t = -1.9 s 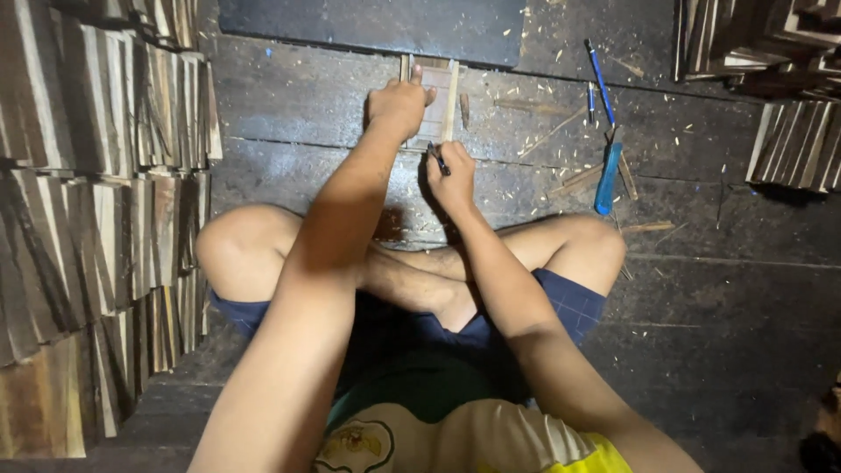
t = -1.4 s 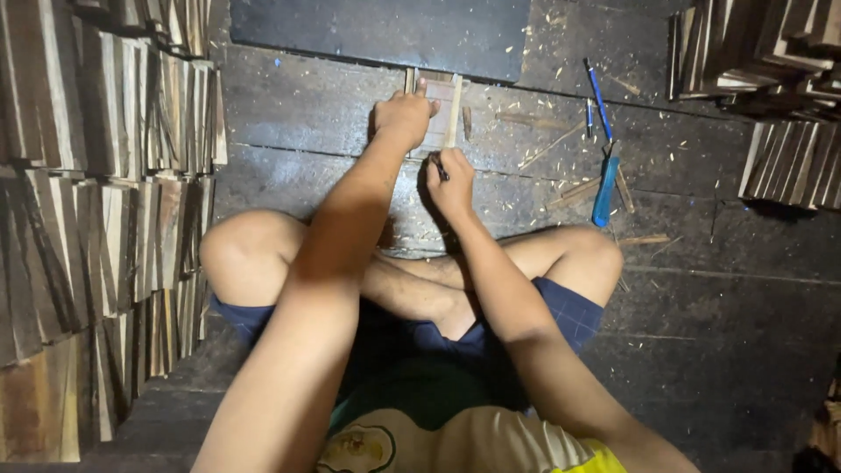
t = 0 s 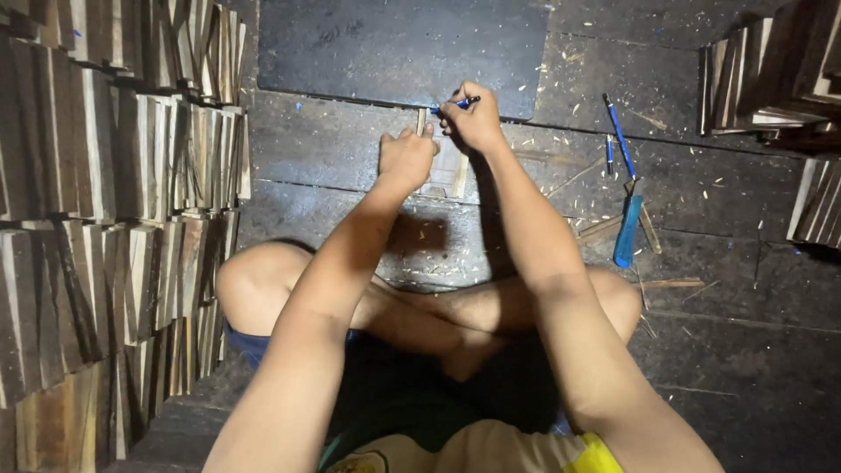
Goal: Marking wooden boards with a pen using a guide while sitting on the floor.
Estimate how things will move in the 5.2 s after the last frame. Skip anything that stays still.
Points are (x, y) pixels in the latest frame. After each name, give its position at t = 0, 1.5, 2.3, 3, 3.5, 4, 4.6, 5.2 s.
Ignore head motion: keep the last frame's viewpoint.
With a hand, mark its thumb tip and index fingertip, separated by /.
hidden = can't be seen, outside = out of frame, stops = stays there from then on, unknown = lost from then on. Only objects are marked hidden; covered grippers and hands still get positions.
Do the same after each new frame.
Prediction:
blue and black pen: (457, 104) (477, 96) (461, 90) (468, 89) (509, 138) (419, 158) (421, 139) (421, 118)
thin translucent guide template: (444, 160) (444, 157) (446, 157) (448, 158) (440, 151) (429, 134) (434, 151) (438, 167)
left hand: (418, 169)/(434, 147) (419, 161)/(431, 138) (423, 153)/(433, 131) (421, 158)/(437, 140) (463, 175)/(450, 161) (471, 198)/(461, 164) (484, 219)/(463, 184) (477, 217)/(464, 168)
right hand: (441, 103)/(458, 108) (464, 106)/(472, 102) (469, 105)/(460, 105) (467, 103)/(468, 102) (500, 141)/(503, 136) (411, 172)/(412, 163) (415, 151)/(413, 143) (427, 125)/(421, 128)

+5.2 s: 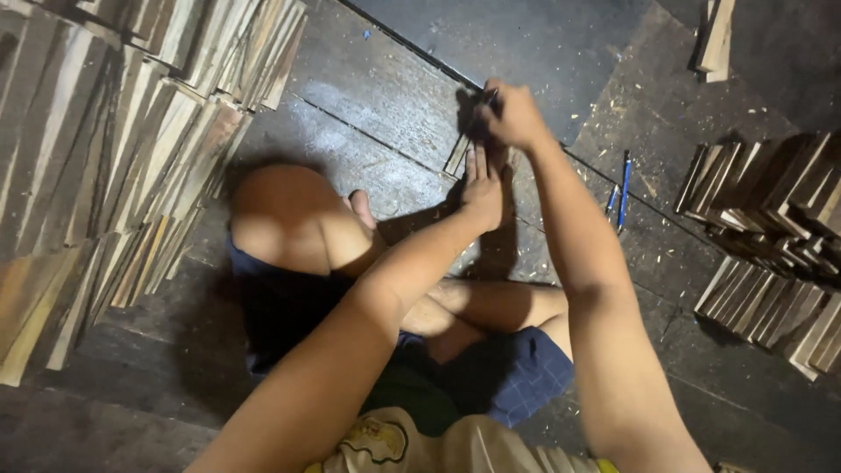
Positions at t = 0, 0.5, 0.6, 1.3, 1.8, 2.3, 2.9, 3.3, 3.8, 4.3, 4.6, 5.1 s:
blue and black pen: (489, 100) (485, 91) (471, 112) (497, 79) (550, 224) (524, 226) (524, 239) (495, 191) (549, 238) (610, 296) (559, 301) (501, 337)
thin translucent guide template: (484, 152) (485, 150) (483, 155) (486, 144) (494, 139) (488, 147) (458, 126) (414, 111) stops
wooden board with pale edge: (477, 147) (477, 147) (477, 147) (477, 147) (477, 147) (477, 147) (477, 147) (482, 143) (531, 185) (535, 287) (508, 300) (452, 310)
left hand: (491, 212)/(494, 163) (512, 213)/(490, 166) (517, 212)/(502, 169) (507, 212)/(491, 168) (503, 187)/(510, 160) (472, 152)/(479, 120) (467, 145)/(457, 112) (481, 170)/(468, 129) (520, 208)/(526, 186) (504, 305)/(520, 270) (472, 331)/(485, 292) (398, 382)/(351, 309)
right hand: (492, 109)/(484, 109) (475, 101)/(475, 97) (461, 127)/(459, 121) (485, 87)/(490, 82) (545, 212)/(555, 214) (517, 223)/(524, 228) (540, 222)/(528, 228) (479, 186)/(487, 187) (519, 223)/(549, 206) (602, 277)/(632, 243) (585, 278)/(587, 252) (534, 304)/(550, 283)

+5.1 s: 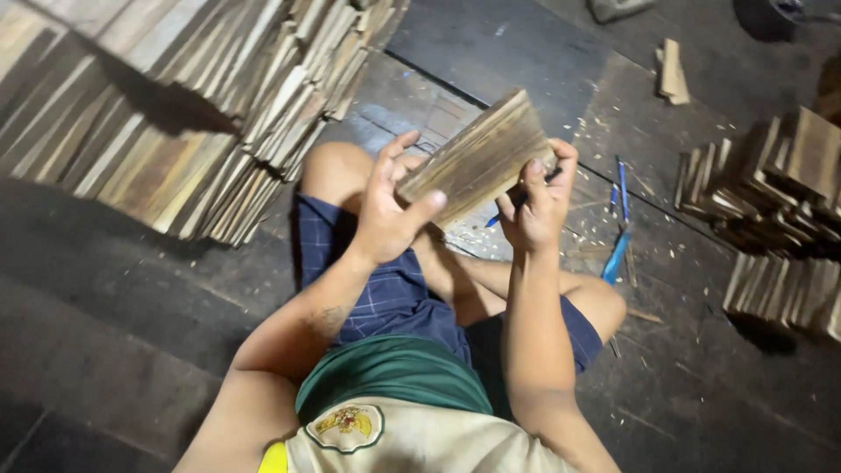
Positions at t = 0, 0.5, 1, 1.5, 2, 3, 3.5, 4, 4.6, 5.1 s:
blue and black pen: (518, 202) (502, 196) (385, 226) (395, 227) (427, 214) (758, 212) (693, 211) (475, 203) (490, 189) hidden
thin translucent guide template: (442, 118) (442, 118) (442, 118) (442, 118) (442, 118) (442, 118) (438, 122) (445, 105) (496, 147) (504, 148)
wooden board with pale edge: (478, 158) (452, 152) (320, 197) (176, 177) stops
brown wooden board with yellowish edge: (815, 151) (815, 151) (815, 151) (815, 151) (815, 151) (809, 154) (745, 159) (498, 151) (502, 141) (503, 146)
left hand: (441, 198)/(412, 132) (438, 232)/(367, 128) (316, 278)/(253, 195) (166, 222)/(145, 210) (208, 192)/(160, 178) (469, 113)/(470, 89) (442, 146)/(433, 105) (456, 135)/(437, 101) (497, 176)/(489, 150) (484, 175)/(494, 151)
right hand: (538, 161)/(549, 149) (505, 152)/(521, 153) (370, 189)/(384, 178) (370, 210)/(376, 192) (400, 211)/(406, 199) (802, 177)/(805, 187) (719, 184)/(731, 191) (487, 170)/(501, 182) (470, 186)/(503, 166) (491, 180)/(504, 166)

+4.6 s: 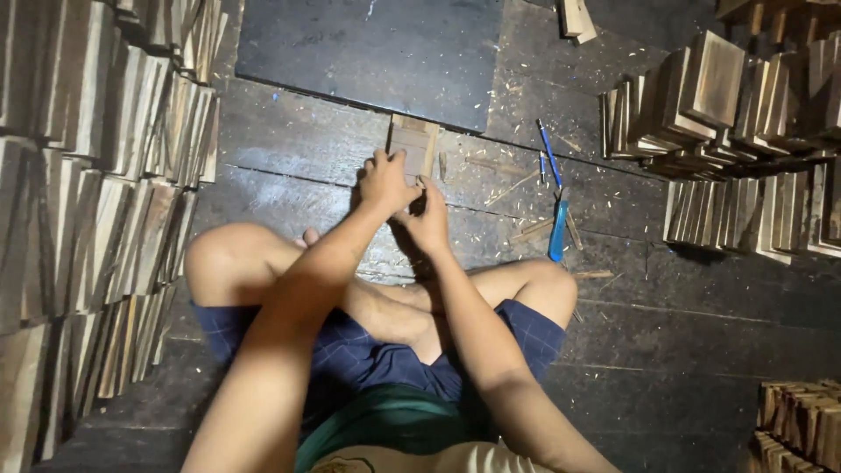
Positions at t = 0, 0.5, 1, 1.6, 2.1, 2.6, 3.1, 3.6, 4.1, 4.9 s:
blue and black pen: (415, 206) hidden hidden hidden hidden (481, 176) (454, 142) (446, 186) (447, 180) (454, 144)
left hand: (419, 188)/(402, 158) (405, 188)/(408, 157) (405, 189)/(404, 162) (404, 190)/(407, 170) (411, 181)/(409, 168) (410, 182)/(418, 145) (406, 172)/(418, 145) (407, 170)/(419, 146) (412, 180)/(419, 148) (414, 182)/(421, 149)
right hand: (393, 210)/(422, 176) (415, 190)/(423, 171) (415, 193)/(423, 168) (420, 196)/(430, 174) (422, 196)/(434, 174) (479, 160)/(471, 150) (446, 138)/(454, 140) (436, 187)/(445, 189) (433, 178)/(444, 181) (444, 141)/(454, 146)

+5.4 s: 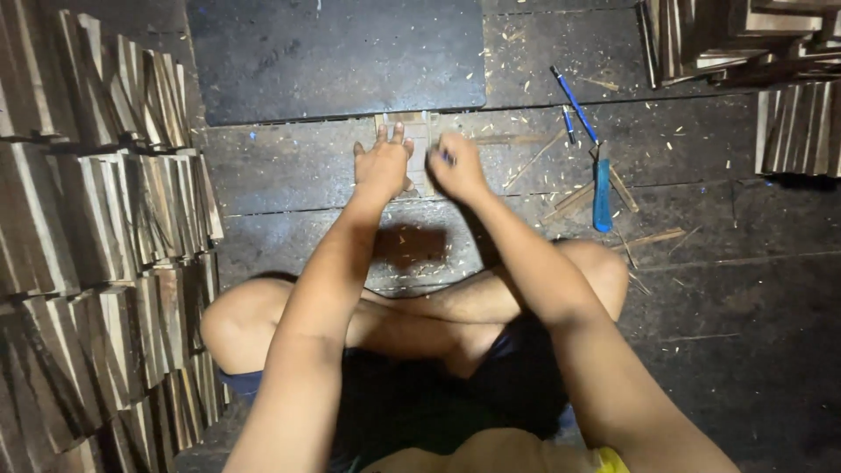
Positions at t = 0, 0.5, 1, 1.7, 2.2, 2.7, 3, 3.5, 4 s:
blue and black pen: (445, 155) (452, 206) (413, 208) (416, 203) (412, 204) (422, 210) (424, 208) (448, 218) (410, 170)
left hand: (409, 187)/(410, 146) (405, 185)/(409, 145) (395, 185)/(407, 145) (394, 178)/(402, 131) (389, 179)/(406, 139) (387, 176)/(405, 136) (387, 179)/(406, 140) (406, 153)/(409, 149) (444, 203)/(405, 160)
right hand: (431, 153)/(442, 159) (440, 203)/(451, 207) (407, 206)/(419, 214) (408, 198)/(423, 209) (406, 199)/(419, 212) (416, 206)/(426, 215) (418, 202)/(427, 213) (440, 213)/(449, 216) (398, 170)/(407, 166)

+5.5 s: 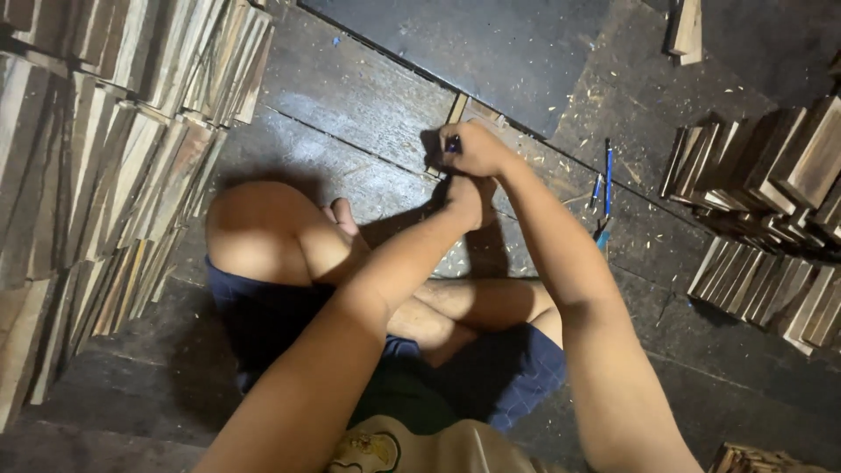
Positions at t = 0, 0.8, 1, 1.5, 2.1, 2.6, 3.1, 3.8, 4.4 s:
blue and black pen: (453, 145) (462, 102) (473, 79) (497, 83) (503, 102) (503, 98) (500, 107) (517, 94) (514, 90)
thin translucent guide template: (478, 122) (472, 147) (472, 141) (473, 135) (471, 128) (474, 131) stops
left hand: (481, 228)/(472, 182) (486, 213)/(486, 169) (483, 217)/(479, 163) (483, 215)/(491, 168) (471, 192)/(484, 149) (473, 192)/(483, 149) (474, 194)/(481, 149) (473, 191)/(484, 148) (478, 200)/(483, 150)
right hand: (439, 159)/(438, 152) (457, 118)/(450, 114) (473, 89)/(466, 89) (480, 84)/(489, 82) (489, 99)/(497, 97) (491, 96)/(497, 94) (488, 105)/(499, 109) (502, 100)/(506, 99) (500, 107)/(501, 103)

